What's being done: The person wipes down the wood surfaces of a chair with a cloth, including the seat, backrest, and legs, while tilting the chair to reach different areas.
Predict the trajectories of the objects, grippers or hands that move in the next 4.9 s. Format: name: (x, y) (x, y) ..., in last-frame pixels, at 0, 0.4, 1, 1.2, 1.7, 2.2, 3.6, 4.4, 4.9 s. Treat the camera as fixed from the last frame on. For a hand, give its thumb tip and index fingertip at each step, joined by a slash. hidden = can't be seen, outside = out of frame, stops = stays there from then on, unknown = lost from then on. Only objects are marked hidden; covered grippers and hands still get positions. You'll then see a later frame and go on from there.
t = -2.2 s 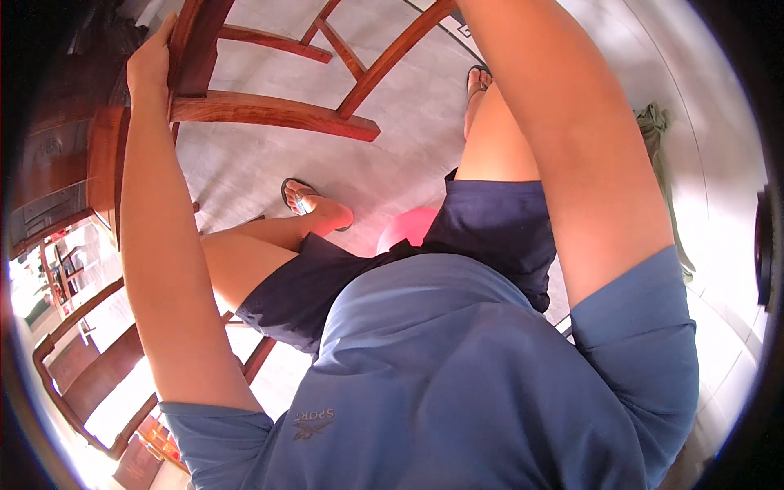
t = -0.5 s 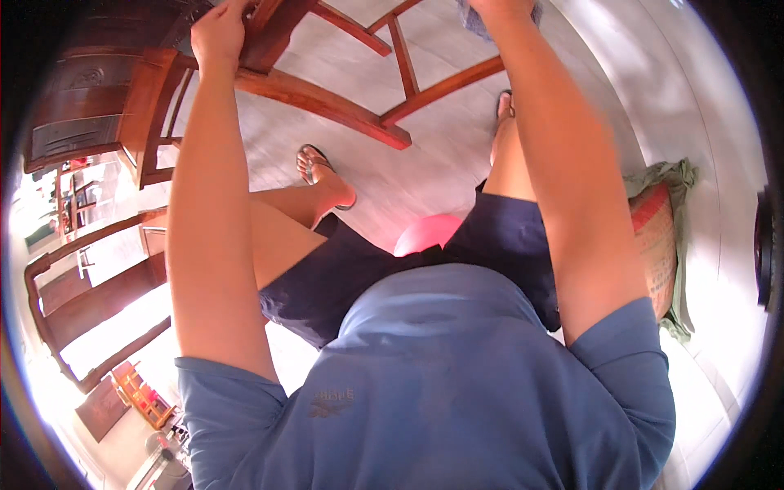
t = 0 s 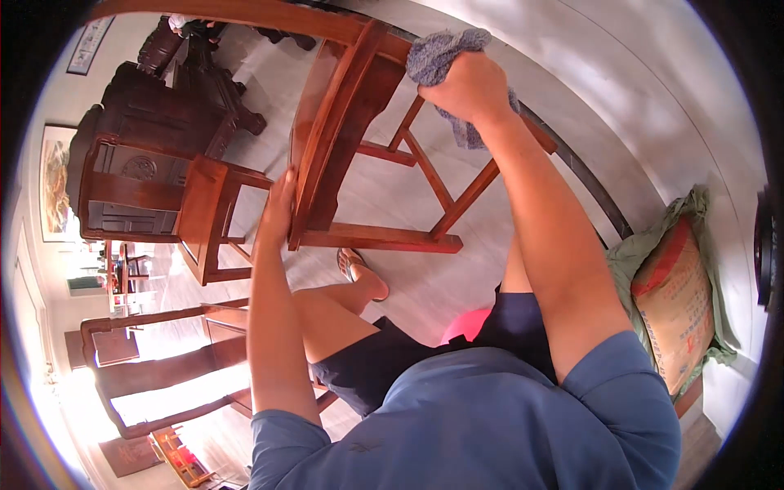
reddish-brown wooden chair: (333, 129) (343, 139) (361, 149) (379, 144) (367, 171) (371, 160) (369, 175) (375, 167) (360, 179)
gray-blue cloth: (451, 71) (459, 74) (489, 109) (502, 100) (510, 107) (510, 96) (497, 112) (472, 95) (461, 113)
left hand: (287, 175)/(294, 173) (298, 206)/(320, 199) (329, 238)/(332, 238) (285, 186)/(247, 167) (163, 19)/(167, 18) (154, 29)/(154, 27) (137, 39)/(144, 57) (136, 35)/(149, 32) (132, 47)/(145, 41)
right hand: (423, 86)/(439, 75) (430, 89)/(446, 78) (467, 109)/(474, 92) (477, 103)/(484, 86) (488, 129)/(494, 95) (498, 115)/(490, 88) (440, 136)/(452, 68) (426, 131)/(430, 87) (430, 153)/(426, 100)

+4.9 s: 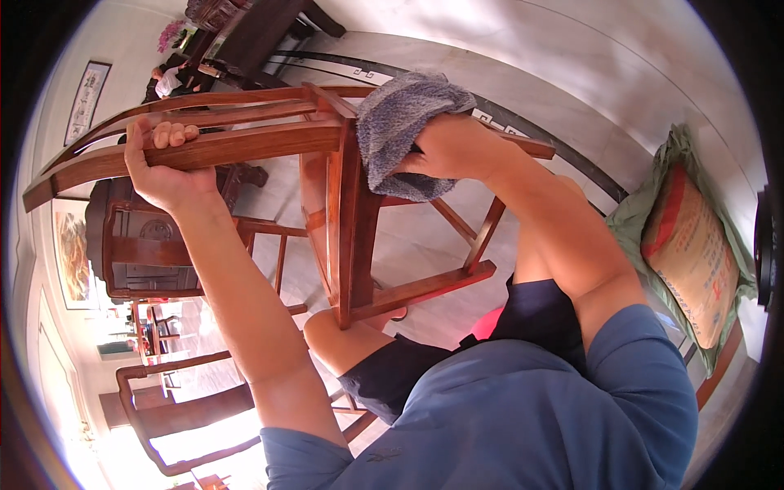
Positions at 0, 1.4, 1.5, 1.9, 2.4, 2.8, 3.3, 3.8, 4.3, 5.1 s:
reddish-brown wooden chair: (337, 202) (357, 204) (356, 206) (355, 202) (353, 194) (354, 194) (346, 193) (345, 204) (334, 206) (330, 197)
gray-blue cloth: (408, 126) (430, 116) (429, 116) (435, 124) (434, 117) (434, 134) (436, 123) (433, 125) (420, 125) (413, 124)
left hand: (136, 127)/(146, 122) (133, 111)/(150, 104) (134, 105)/(156, 93) (135, 102)/(164, 83) (143, 80)/(174, 62) (138, 79)/(172, 61) (137, 83)/(172, 62) (147, 80)/(181, 56) (138, 95)/(173, 75) (134, 70)/(176, 54)
right hand: (390, 168)/(375, 124) (408, 143)/(400, 115) (406, 146)/(397, 114) (405, 134)/(402, 112) (412, 153)/(410, 124) (417, 118)/(421, 123) (411, 130)/(413, 113) (413, 150)/(402, 124) (392, 162)/(391, 129) (385, 155)/(387, 125)

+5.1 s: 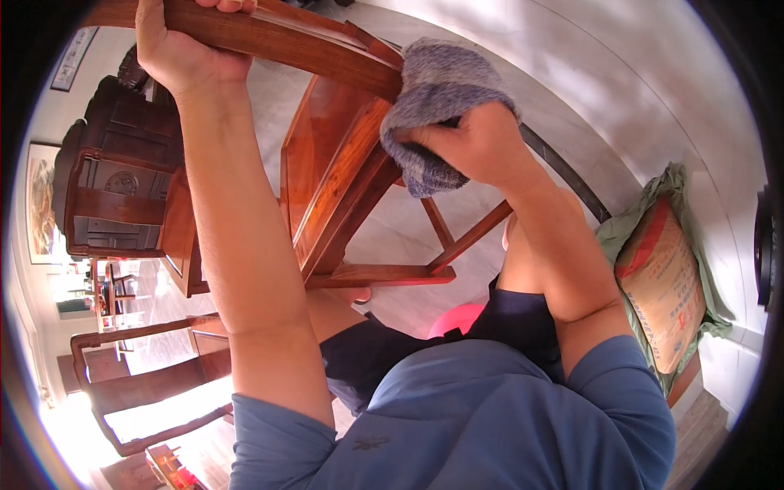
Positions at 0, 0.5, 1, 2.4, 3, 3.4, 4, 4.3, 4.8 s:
reddish-brown wooden chair: (345, 165) (340, 163) (327, 162) (357, 149) (347, 151) (334, 152) (344, 155) (340, 167) (341, 174)
gray-blue cloth: (441, 104) (440, 101) (446, 103) (447, 104) (458, 95) (449, 98) (453, 106) (459, 111) (440, 126)
left hand: outside outside outside (296, 199)/(296, 201) (285, 176)/(246, 160) outside outside outside (146, 28)/(171, 20)
right hand: (403, 131)/(410, 98) (403, 125)/(404, 101) (419, 134)/(432, 112) (448, 59)/(442, 54) (428, 95)/(433, 86) (422, 117)/(424, 92) (431, 102)/(428, 82) (448, 74)/(445, 69) (404, 142)/(398, 115)

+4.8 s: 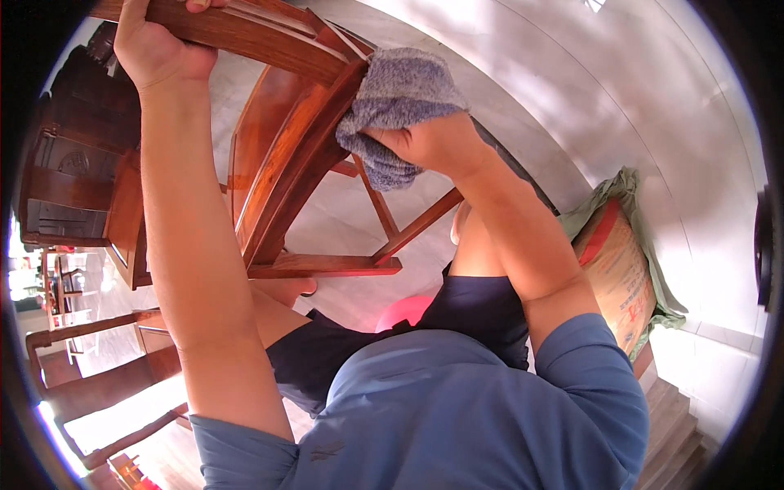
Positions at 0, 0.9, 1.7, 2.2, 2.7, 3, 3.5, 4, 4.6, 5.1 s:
reddish-brown wooden chair: (294, 147) (295, 139) (292, 137) (289, 133) (300, 92) (268, 133) (311, 86) (281, 155) (296, 102) (316, 101)
gray-blue cloth: (398, 108) (402, 91) (405, 103) (444, 78) (349, 150) (345, 90) (298, 196) (363, 71) (321, 172) (311, 232)
right hand: (358, 122)/(356, 94) (362, 107)/(370, 79) (379, 97)/(390, 81) (405, 81)/(410, 63) (311, 200)/(297, 174) (318, 161)/(300, 120) (263, 264)/(248, 242) (329, 113)/(326, 80) (303, 222)/(292, 198) (306, 286)/(286, 270)

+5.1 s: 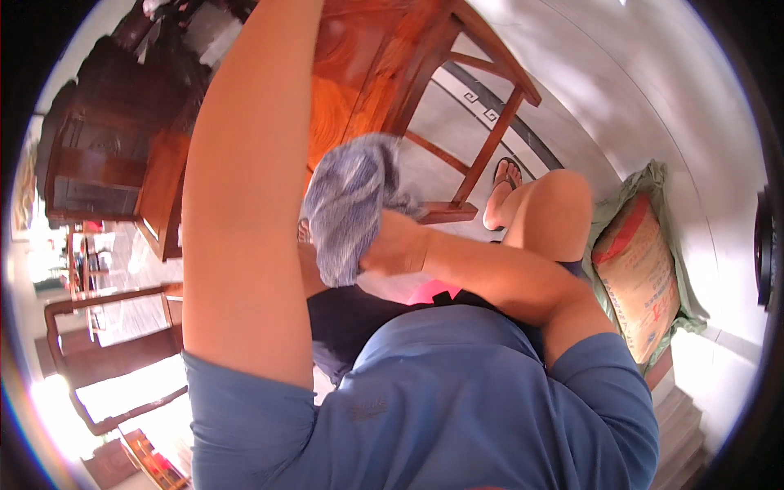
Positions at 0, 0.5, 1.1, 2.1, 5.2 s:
reddish-brown wooden chair: (361, 80) (360, 90) (350, 91) (348, 100) hidden
gray-blue cloth: (353, 202) (490, 53) (410, 130) (395, 213) (373, 205)
right hand: (346, 254)/(327, 238) (415, 51)/(422, 68) (363, 165)/(374, 141) (393, 246)/(370, 238) (369, 240)/(378, 228)

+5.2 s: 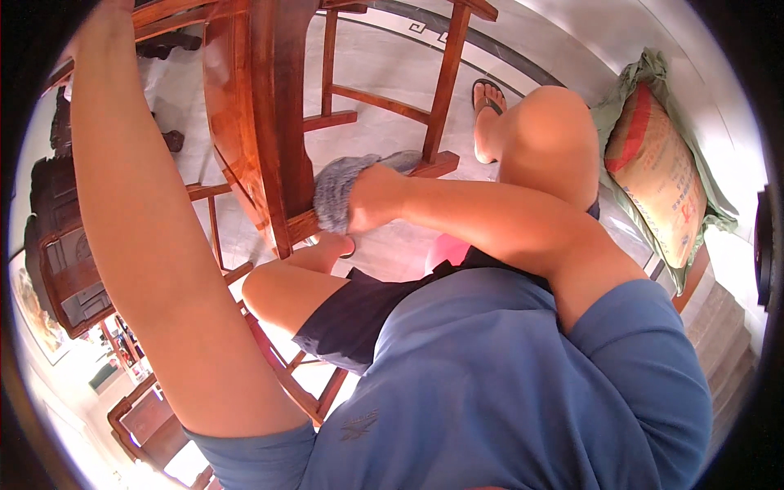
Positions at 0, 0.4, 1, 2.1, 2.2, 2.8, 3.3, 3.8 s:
reddish-brown wooden chair: hidden (246, 103) (230, 110) (231, 123) (226, 122) (233, 125) (225, 141) (212, 162)
gray-blue cloth: (347, 187) (397, 164) (367, 116) (305, 3) (332, 6) (382, 5) (306, 28) (385, 36)
right hand: (354, 227)/(361, 209) (401, 198)/(401, 186) (346, 154)/(339, 140) (304, 46)/(306, 19) (335, 33)/(339, 10) (365, 25)/(358, 13) (301, 45)/(293, 31) (356, 52)/(357, 35)

